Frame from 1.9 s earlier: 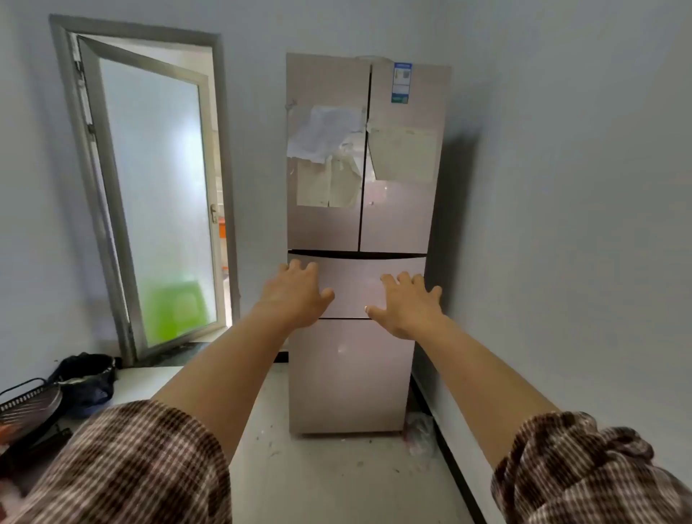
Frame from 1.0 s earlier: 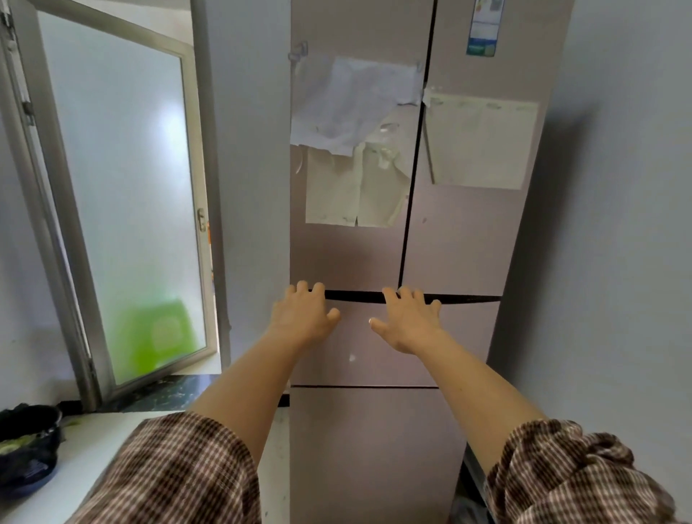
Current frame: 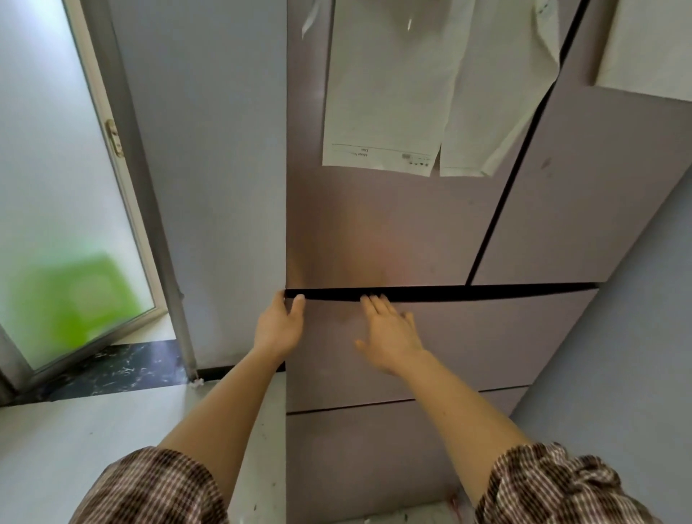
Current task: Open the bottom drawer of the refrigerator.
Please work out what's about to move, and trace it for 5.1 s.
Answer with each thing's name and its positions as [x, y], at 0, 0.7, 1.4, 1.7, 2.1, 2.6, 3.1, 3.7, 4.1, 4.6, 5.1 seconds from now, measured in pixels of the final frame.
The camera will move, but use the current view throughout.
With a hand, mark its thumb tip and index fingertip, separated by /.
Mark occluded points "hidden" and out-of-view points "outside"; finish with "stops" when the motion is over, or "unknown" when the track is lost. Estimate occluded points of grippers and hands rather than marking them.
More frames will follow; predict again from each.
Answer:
pinkish refrigerator compartment door: [432, 348] [442, 361] [556, 496] [611, 499] [623, 459] [617, 442] [616, 413] stops
clear plastic drawer: hidden hidden [401, 329] [401, 329] [401, 329] [401, 329] [401, 329] [401, 329] [402, 333] [413, 333] [440, 364]
left hand: [300, 293]/[294, 291] [347, 387]/[338, 332] outside/[673, 477] outside outside outside [678, 403]/[678, 360] [415, 326]/[411, 336] [386, 313]/[385, 313] [388, 315]/[397, 317] [415, 379]/[428, 385]
right hand: [356, 336]/[365, 289] [427, 392]/[408, 353] outside outside outside outside outside [449, 329]/[449, 327] [431, 311]/[427, 311] [439, 314]/[437, 313] [481, 374]/[476, 378]

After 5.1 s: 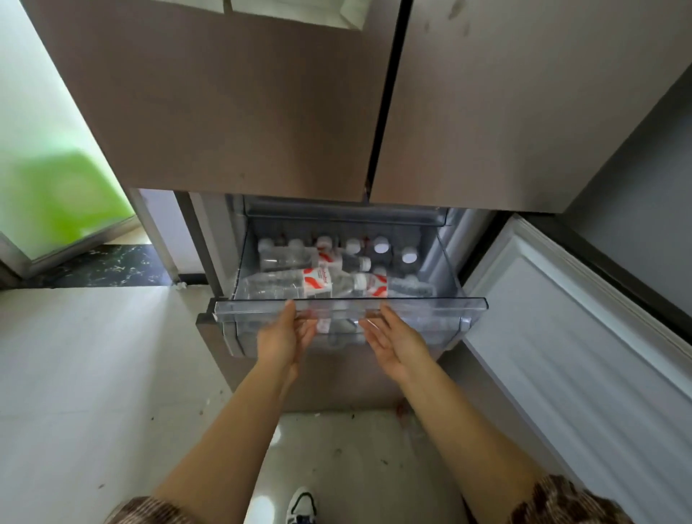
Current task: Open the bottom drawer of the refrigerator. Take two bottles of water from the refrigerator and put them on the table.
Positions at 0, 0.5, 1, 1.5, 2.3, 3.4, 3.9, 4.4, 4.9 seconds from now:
clear plastic drawer: [346, 292] [349, 313] stops
water bottle with red label: [297, 284] [297, 284] [301, 294] [296, 286] [133, 338] hidden hidden hidden hidden
water bottle with red label: [311, 259] [311, 259] [315, 272] [308, 267] [260, 291] hidden hidden hidden hidden
left hand: [294, 305]/[308, 312] [323, 345]/[336, 365] [357, 311]/[357, 295] [364, 306]/[355, 285] [138, 260]/[108, 234] unknown
right hand: [377, 307]/[370, 310] [377, 346]/[371, 360] [373, 286]/[366, 280] [364, 295]/[364, 287] [228, 209]/[247, 199] unknown

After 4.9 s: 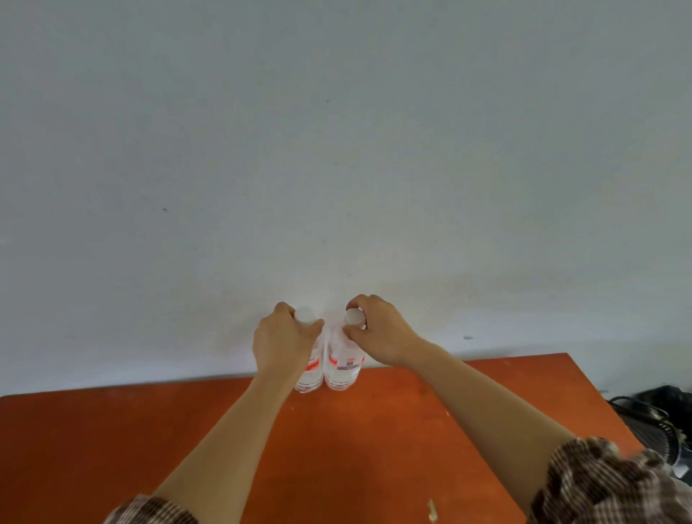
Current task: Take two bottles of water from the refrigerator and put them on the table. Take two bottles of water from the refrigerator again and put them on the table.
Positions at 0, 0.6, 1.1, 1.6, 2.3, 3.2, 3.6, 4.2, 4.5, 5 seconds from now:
water bottle with red label: [345, 354] [341, 349] [328, 338] stops
left hand: [320, 317]/[296, 321] [313, 328]/[299, 315] [368, 359]/[359, 333] outside unknown
right hand: [348, 324]/[349, 311] [346, 330]/[355, 304] [418, 381]/[427, 343] outside unknown

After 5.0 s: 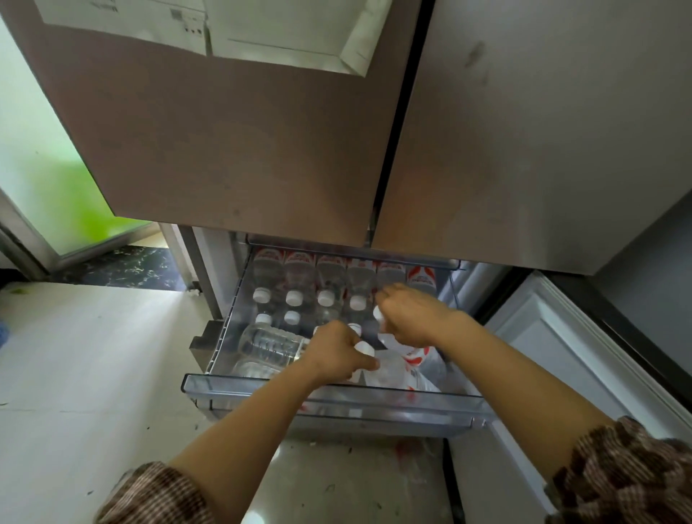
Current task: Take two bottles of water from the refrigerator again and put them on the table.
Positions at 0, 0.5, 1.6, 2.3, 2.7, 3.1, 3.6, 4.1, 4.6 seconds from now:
water bottle with red label: [389, 373] [330, 333] hidden hidden hidden hidden hidden hidden hidden
water bottle with red label: [411, 346] [383, 311] hidden hidden hidden hidden hidden hidden hidden
left hand: [378, 364]/[350, 366] [329, 304]/[322, 286] unknown
right hand: [385, 318]/[379, 300] [361, 284]/[380, 268] unknown

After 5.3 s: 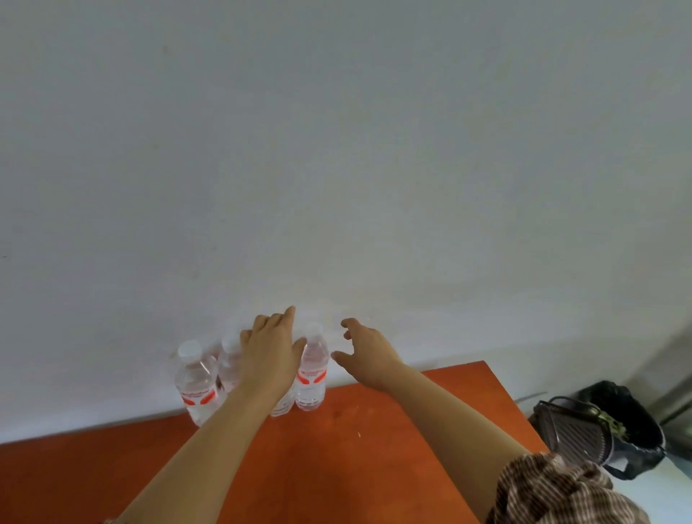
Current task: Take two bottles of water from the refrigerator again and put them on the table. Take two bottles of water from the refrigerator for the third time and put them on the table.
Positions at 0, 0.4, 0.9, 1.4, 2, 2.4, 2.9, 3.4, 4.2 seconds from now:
left hand: [304, 332]/[291, 301] [489, 436]/[474, 399] unknown
right hand: [335, 350]/[344, 318] [549, 476]/[555, 426] unknown

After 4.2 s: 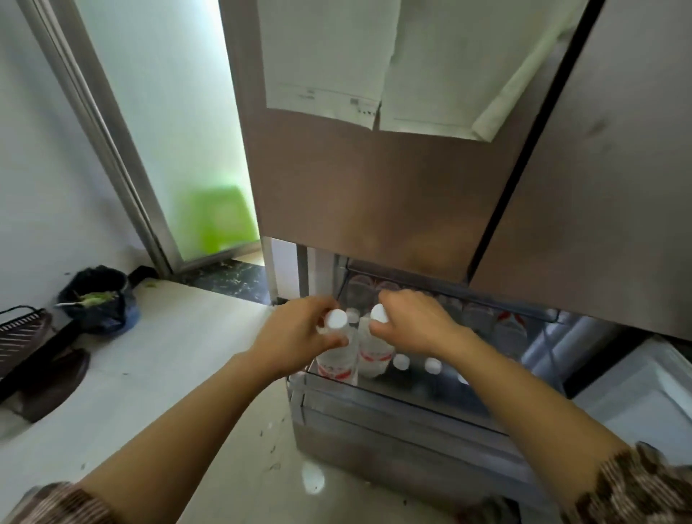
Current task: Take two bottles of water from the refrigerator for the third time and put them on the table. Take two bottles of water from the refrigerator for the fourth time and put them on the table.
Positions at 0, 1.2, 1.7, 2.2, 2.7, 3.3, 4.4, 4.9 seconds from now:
water bottle with red label: [375, 344] outside outside outside hidden hidden hidden hidden
left hand: [350, 339]/[341, 318] outside outside unknown
right hand: [371, 318]/[389, 318] outside outside unknown

